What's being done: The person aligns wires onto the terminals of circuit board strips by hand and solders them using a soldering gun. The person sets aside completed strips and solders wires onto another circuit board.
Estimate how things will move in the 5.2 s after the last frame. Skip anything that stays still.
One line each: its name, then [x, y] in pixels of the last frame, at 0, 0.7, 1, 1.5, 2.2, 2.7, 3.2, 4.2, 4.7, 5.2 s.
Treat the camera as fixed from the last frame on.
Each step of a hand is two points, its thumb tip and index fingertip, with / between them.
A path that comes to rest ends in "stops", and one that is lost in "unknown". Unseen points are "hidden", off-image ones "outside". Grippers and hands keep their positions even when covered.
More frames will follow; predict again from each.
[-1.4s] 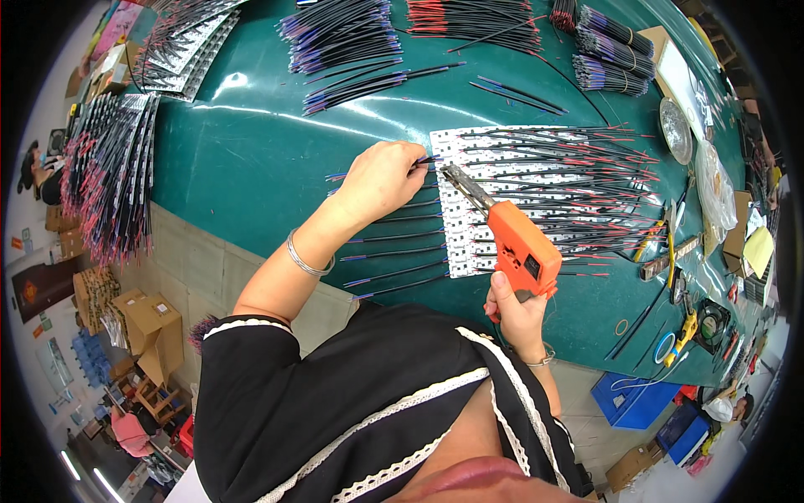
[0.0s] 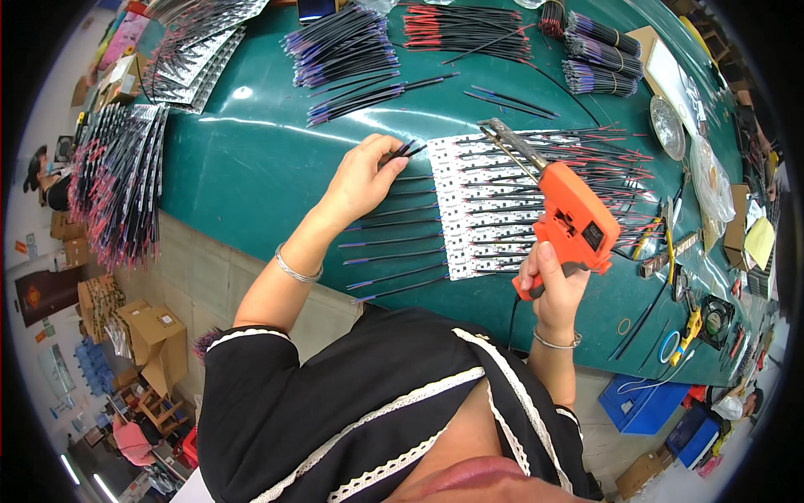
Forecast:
orange soldering gun: [572, 211] [516, 219] [511, 219] [502, 221] [519, 226] [511, 223] [534, 229] [543, 188] [530, 194] [523, 197]
small bunch of black wires with blue tips: [394, 155] [405, 159] [405, 160] [407, 162] [410, 161] [411, 161] [411, 161] [395, 138] [403, 143] [404, 151]
right hand: [543, 244]/[543, 221] [498, 249]/[500, 245] [493, 250]/[497, 246] [486, 249]/[492, 238] [498, 253]/[501, 249] [490, 254]/[495, 253] [511, 257]/[512, 253] [520, 217]/[518, 207] [508, 227]/[508, 219] [500, 230]/[502, 222]

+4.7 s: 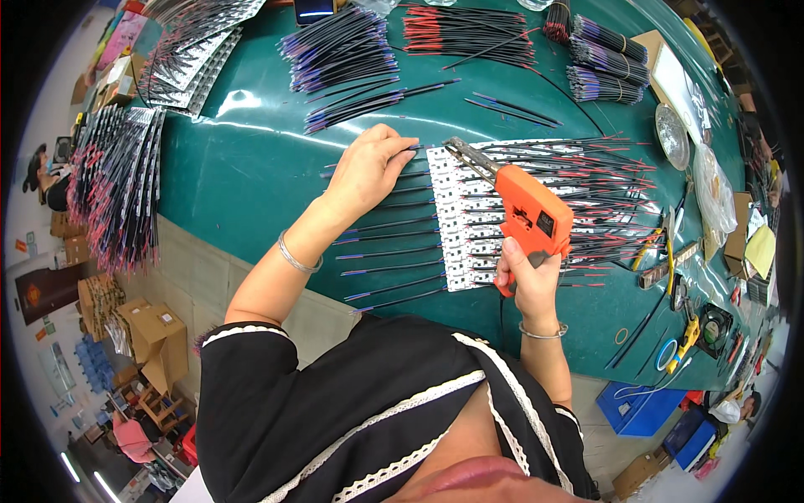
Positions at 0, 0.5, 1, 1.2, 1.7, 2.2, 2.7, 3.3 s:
orange soldering gun: [530, 206] [524, 209] [513, 214] [508, 214] [491, 223] [517, 222] [508, 223] [632, 280]
right hand: [507, 239]/[507, 230] [499, 243]/[502, 233] [491, 244]/[495, 243] [487, 244]/[492, 240] [474, 253]/[486, 238] [495, 250]/[499, 249] [486, 251]/[491, 249] [593, 302]/[606, 267]

